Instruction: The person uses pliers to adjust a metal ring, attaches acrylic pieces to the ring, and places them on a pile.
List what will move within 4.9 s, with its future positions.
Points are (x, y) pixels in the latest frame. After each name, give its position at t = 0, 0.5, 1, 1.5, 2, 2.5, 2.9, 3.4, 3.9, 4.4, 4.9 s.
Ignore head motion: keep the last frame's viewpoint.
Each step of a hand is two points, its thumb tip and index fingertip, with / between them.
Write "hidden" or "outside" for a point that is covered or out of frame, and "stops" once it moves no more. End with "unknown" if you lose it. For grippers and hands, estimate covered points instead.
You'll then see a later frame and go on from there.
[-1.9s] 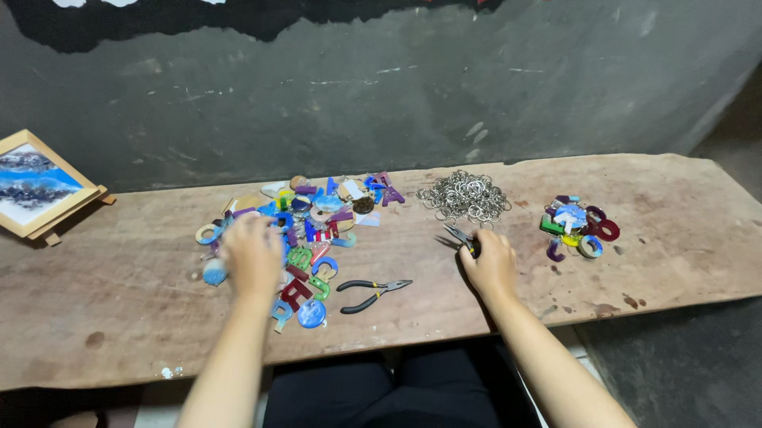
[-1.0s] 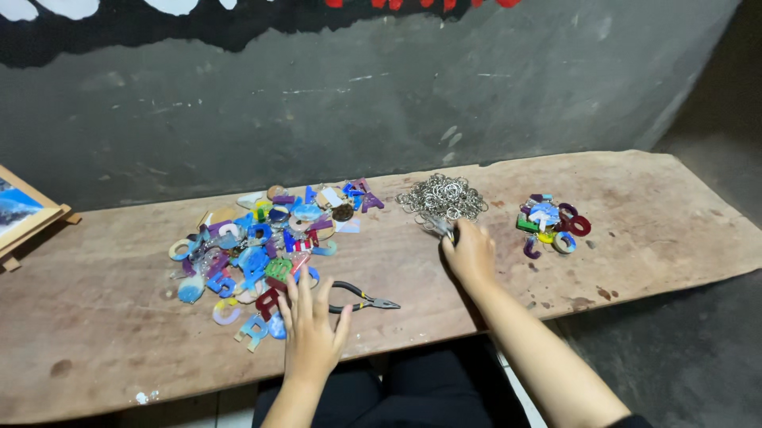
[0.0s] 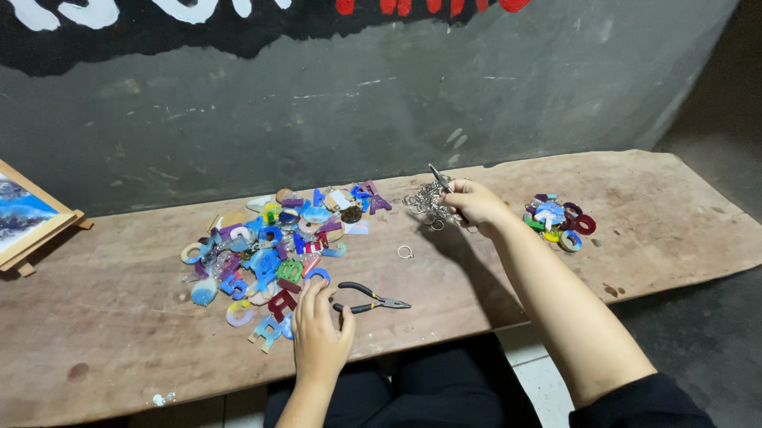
black-handled pliers with yellow bands: (443, 183) (429, 233) (437, 247) (450, 248) (409, 241) (444, 303) (439, 330) (436, 346) (443, 350) (489, 356) (484, 388)
metal key ring with chain: (437, 219) (417, 259) (424, 278) (399, 322) (394, 326) (387, 329) (381, 333) (404, 343) (421, 359) (433, 376) (446, 404)
left hand: (343, 311)/(336, 293) (396, 274)/(400, 256) (422, 292)/(425, 280) (393, 322)/(402, 313) (370, 318)/(372, 307) (388, 326)/(397, 313) (368, 329)/(384, 310) (399, 348)/(385, 317) (412, 356)/(395, 332) (432, 378)/(414, 358) (442, 397)/(427, 385)
right hand: (440, 202)/(449, 199) (427, 256)/(430, 251) (432, 269)/(432, 264) (448, 261)/(458, 259) (421, 246)/(421, 242) (443, 312)/(445, 308) (438, 342)/(445, 337) (433, 357)/(442, 352) (438, 362)/(442, 362) (460, 370)/(467, 359) (450, 401)/(446, 393)

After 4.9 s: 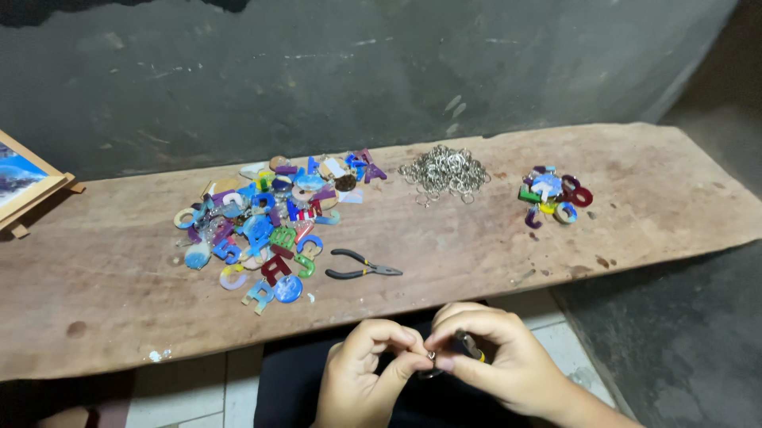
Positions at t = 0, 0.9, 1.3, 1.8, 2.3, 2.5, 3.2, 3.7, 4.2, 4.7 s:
black-handled pliers with yellow bands: (467, 346) (462, 375) (465, 354) (450, 354) (440, 337) (438, 335) (439, 337) (472, 304) (481, 276) (480, 269)
metal key ring with chain: (430, 361) (435, 364) (439, 356) (424, 347) (407, 342) (404, 338) (406, 344) (437, 312) (451, 283) (447, 270)
left hand: (427, 355)/(412, 344) (433, 363)/(425, 358) (438, 362)/(438, 353) (422, 353)/(423, 352) (398, 349)/(401, 345) (398, 346)/(400, 346) (399, 347)/(400, 352) outside/(398, 396) (377, 325)/(390, 325) (354, 277)/(346, 263)
right hand: (434, 358)/(430, 351) (452, 362)/(444, 367) (448, 345)/(450, 357) (433, 348)/(434, 354) (438, 335)/(435, 321) (435, 333)/(434, 322) (438, 332)/(444, 328) (467, 302)/(474, 303) (477, 282)/(476, 277) (470, 275)/(470, 269)

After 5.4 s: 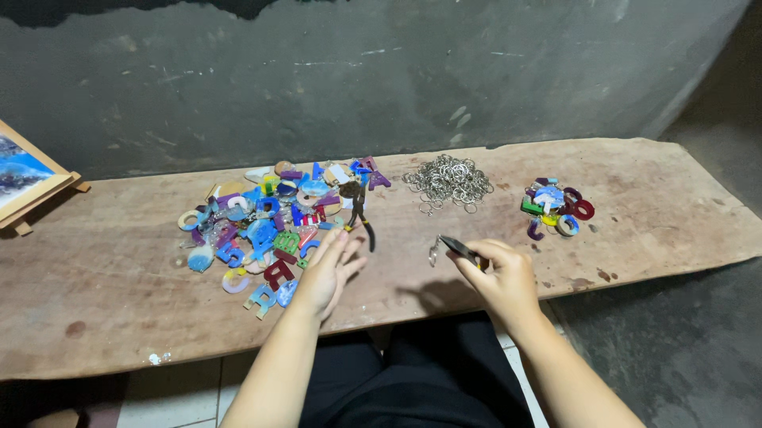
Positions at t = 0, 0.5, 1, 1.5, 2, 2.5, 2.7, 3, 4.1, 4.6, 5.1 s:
black-handled pliers with yellow bands: (461, 250) (442, 232) (437, 251) (451, 260) (449, 264) (449, 270) (448, 272) (449, 274) (449, 278) stops
black-handled needle-nose pliers: (358, 215) (343, 226) (372, 267) (392, 280) (391, 280) (388, 284) stops
metal key ring with chain: (433, 252) (416, 227) (410, 249) (422, 272) (421, 268) (419, 277) (416, 283) (419, 287) (418, 291) (421, 293) (422, 285)
left hand: (342, 237)/(352, 233) (354, 261)/(339, 265) (367, 309)/(360, 304) (373, 329)/(365, 327) (369, 332)/(359, 328) (360, 337)/(344, 324) (357, 338)/(341, 326) (355, 342)/(341, 328) (351, 345)/(338, 330) (356, 343)/(337, 328) (356, 338)/(345, 325)
right hand: (455, 257)/(458, 253) (438, 240)/(438, 236) (436, 258)/(434, 256) (449, 266)/(450, 266) (453, 266)/(451, 266) (453, 266)/(455, 272) (453, 269)/(455, 273) (451, 270)/(455, 274) (455, 271)/(457, 277) (453, 280)/(454, 277) (452, 281)/(451, 278)

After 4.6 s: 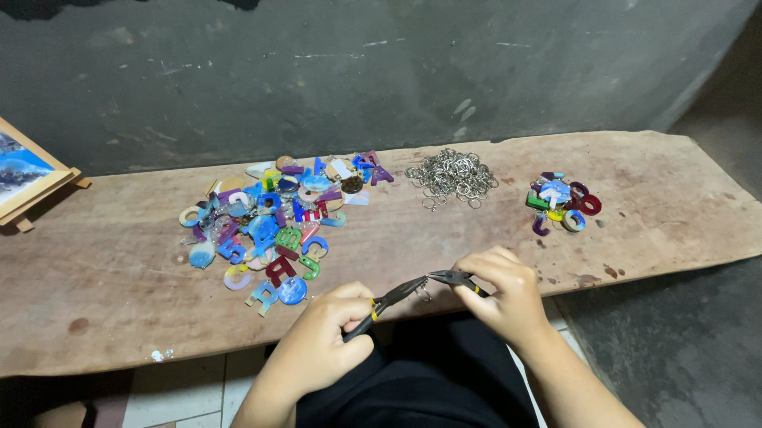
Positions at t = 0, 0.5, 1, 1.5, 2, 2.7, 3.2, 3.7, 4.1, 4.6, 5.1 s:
black-handled pliers with yellow bands: (455, 278) (455, 279) (455, 273) (455, 278) (456, 282) (460, 286) (461, 285) (455, 276) (456, 277) (459, 282) (457, 293)
black-handled needle-nose pliers: (391, 297) (392, 294) (395, 295) (395, 299) (395, 303) (397, 311) (397, 313) (394, 300) (394, 299) (395, 305) (392, 316)
metal key ring with chain: (424, 291) (426, 283) (429, 283) (430, 288) (426, 291) (427, 305) (434, 304) (429, 289) (424, 288) (426, 292) (429, 310)
left hand: (358, 342)/(339, 328) (358, 337)/(347, 325) (393, 324)/(389, 298) (385, 325)/(388, 304) (384, 328)/(389, 309) (384, 332)/(390, 327) (385, 334)/(391, 329) (385, 320)/(391, 313) (384, 321)/(388, 310) (385, 326)/(389, 321) (380, 334)/(382, 328)

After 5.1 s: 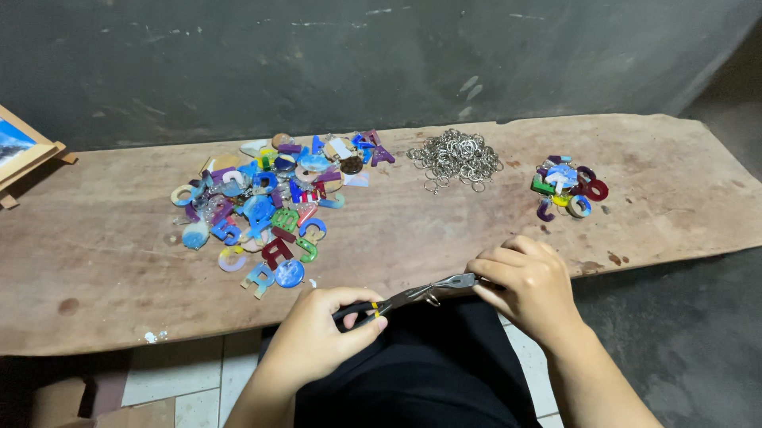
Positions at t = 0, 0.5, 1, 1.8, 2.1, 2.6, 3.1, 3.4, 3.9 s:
black-handled pliers with yellow bands: (461, 281) (461, 279) (459, 278) (458, 280) (448, 259) (437, 245) (435, 228) (435, 223) (425, 230)
black-handled needle-nose pliers: (393, 302) (395, 301) (394, 299) (395, 299) (391, 278) (394, 257) (387, 252) (388, 249) (401, 242)
metal key ring with chain: (432, 297) (430, 295) (427, 291) (424, 292) (412, 271) (409, 248) (411, 225) (413, 222) (401, 231)
dark red acrylic letter: (311, 195) (311, 195) (311, 195) (311, 195) (311, 195) (311, 195) (311, 195) (311, 195) (327, 183)
left hand: (381, 321)/(383, 315) (382, 325)/(384, 310) (381, 324)/(387, 303) (381, 323)/(387, 304) (381, 303)/(365, 289) (387, 295)/(373, 288) (378, 270)/(378, 255) (373, 252)/(366, 244) (317, 191)/(318, 160)
right hand: (470, 277)/(473, 271) (468, 277)/(473, 273) (464, 277)/(470, 272) (466, 277)/(471, 272) (452, 264)/(459, 254) (438, 255)/(439, 245) (442, 238)/(443, 227) (443, 234)/(445, 225) (433, 240)/(435, 227)

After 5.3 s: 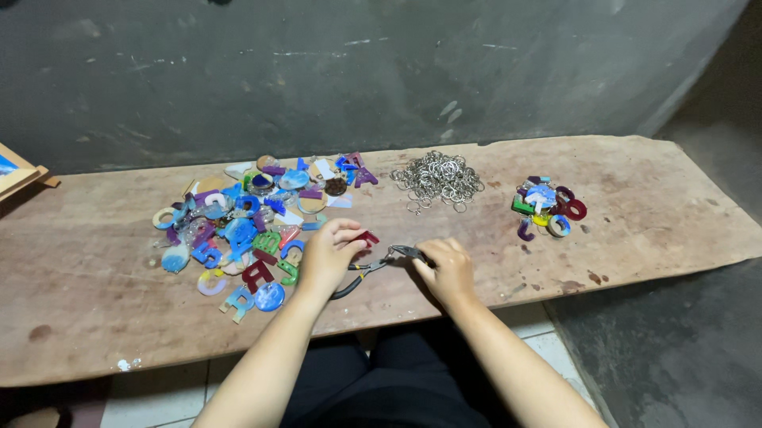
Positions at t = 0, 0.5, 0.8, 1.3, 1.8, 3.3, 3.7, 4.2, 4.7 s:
dark red acrylic letter: (366, 239) (374, 246) (374, 247) (375, 254) (372, 259) (396, 245) (399, 247) (398, 250) (399, 254)
left hand: (365, 244)/(359, 225) (376, 253)/(383, 238) (376, 253)/(382, 237) (376, 253)/(384, 238) (376, 261)/(383, 250) (386, 251)/(386, 247) (387, 251)/(389, 249) (384, 253)/(384, 253) (384, 253)/(386, 254)

